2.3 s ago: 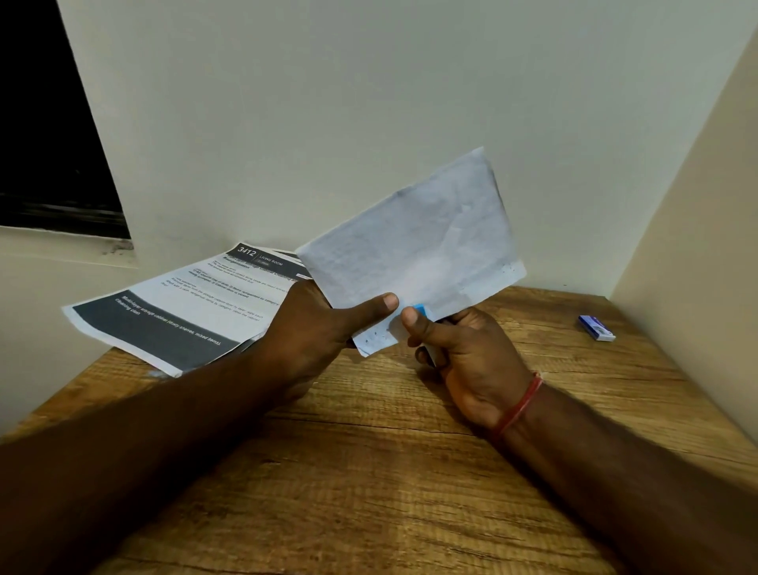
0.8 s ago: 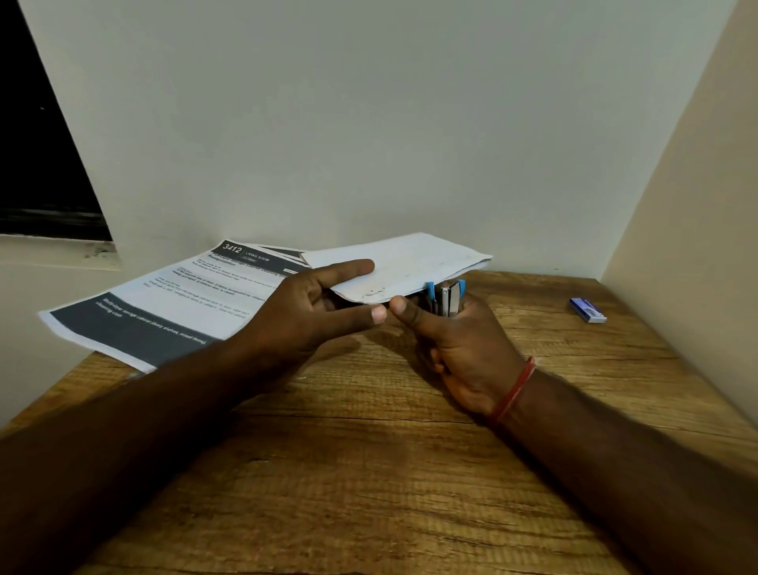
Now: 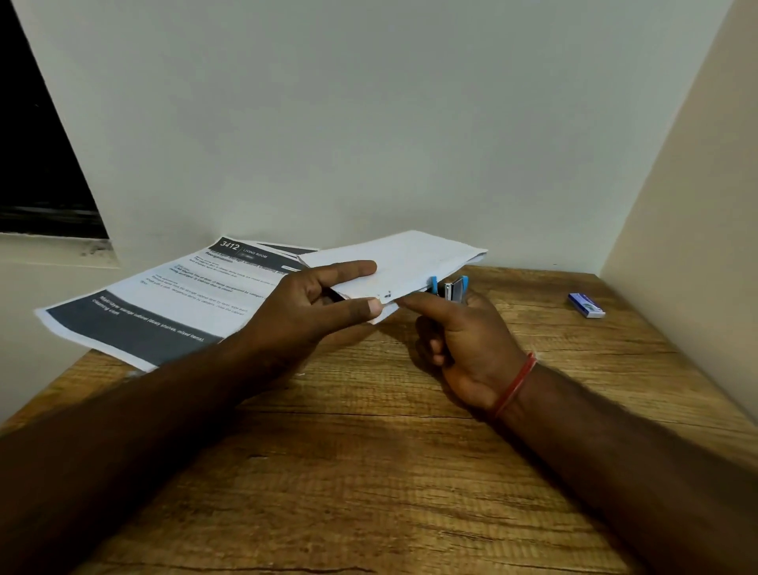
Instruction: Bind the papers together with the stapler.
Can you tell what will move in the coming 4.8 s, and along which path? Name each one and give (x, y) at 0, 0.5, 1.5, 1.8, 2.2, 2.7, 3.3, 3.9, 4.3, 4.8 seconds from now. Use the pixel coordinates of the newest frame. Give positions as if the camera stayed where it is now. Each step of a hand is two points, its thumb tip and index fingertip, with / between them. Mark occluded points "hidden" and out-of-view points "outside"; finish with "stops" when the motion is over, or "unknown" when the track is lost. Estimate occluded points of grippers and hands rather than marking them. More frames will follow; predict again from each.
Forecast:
folded white papers: (393, 263) (396, 260) (394, 246) (361, 222) (370, 220) (372, 219) (392, 226) (396, 231) (396, 230) (385, 231)
blue and silver stapler: (448, 294) (431, 301) (446, 297) (416, 327) (409, 314) (417, 309) (409, 317) (396, 329) (396, 328) (400, 319)
left hand: (380, 315)/(373, 270) (375, 289)/(374, 287) (350, 267)/(360, 265) (332, 267)/(342, 243) (350, 269)/(352, 238) (351, 286)/(352, 246) (357, 276)/(368, 251) (348, 270)/(373, 255) (354, 272)/(379, 257) (349, 271)/(362, 251)
right hand: (407, 301)/(403, 304) (393, 303)/(399, 320) (406, 298)/(405, 313) (404, 281)/(397, 311) (413, 278)/(385, 288) (421, 270)/(396, 275) (399, 289)/(379, 290) (380, 307)/(364, 312) (382, 309)/(366, 309) (396, 284)/(366, 293)

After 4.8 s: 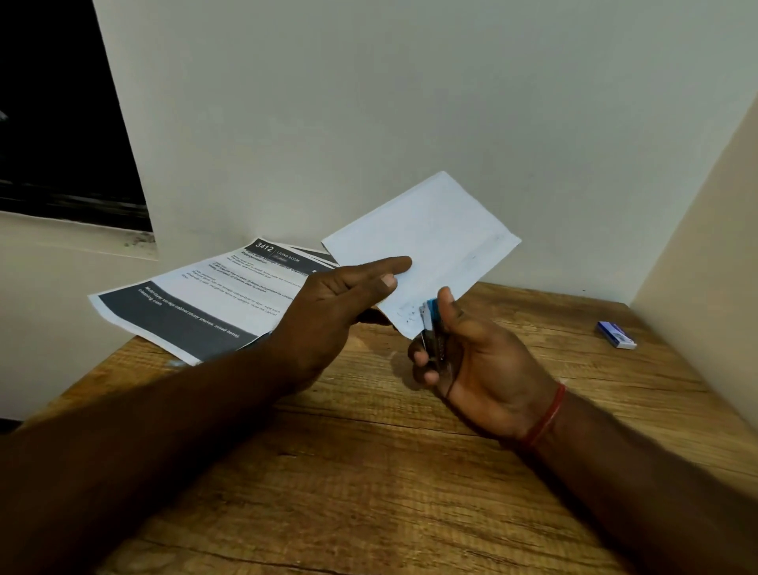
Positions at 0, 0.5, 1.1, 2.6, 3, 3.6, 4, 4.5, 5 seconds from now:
folded white papers: (423, 245) (425, 251) (430, 287) (433, 302) (433, 295) (435, 264) (419, 347) (423, 358) (420, 357)
blue and silver stapler: (432, 333) (456, 322) (461, 322) (468, 324) (475, 322) (526, 308) (547, 317) (566, 324) (574, 344)
stack of printed sheets: (213, 299) (213, 299) (213, 299) (213, 299) (213, 299) (213, 299) (213, 299) (213, 299) (272, 306)
left hand: (385, 282)/(398, 262) (397, 326)/(401, 263) (403, 293)/(411, 290) (400, 295)/(410, 304) (391, 267)/(409, 282) (370, 286)/(329, 214) (369, 305)/(363, 256) (372, 300)/(340, 258) (251, 270)/(196, 293)
right hand: (432, 298)/(399, 304) (417, 335)/(409, 304) (415, 324)/(419, 324) (423, 316)/(422, 326) (434, 313)/(440, 328) (475, 303)/(490, 312) (541, 305)/(544, 325) (555, 330)/(574, 324) (450, 373)/(454, 316)

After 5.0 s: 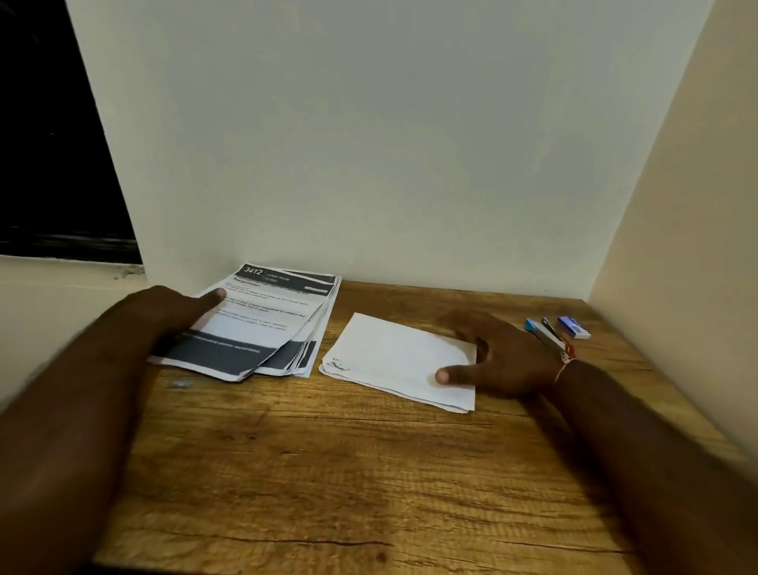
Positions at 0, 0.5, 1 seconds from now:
folded white papers: (403, 362) (392, 349) (403, 345)
stack of printed sheets: (255, 322) (289, 319) (286, 288)
left hand: (232, 289)/(178, 315) (303, 291)/(254, 287) (376, 350)/(369, 334)
right hand: (431, 374)/(433, 320) (413, 383)/(420, 331) (443, 362)/(432, 338)

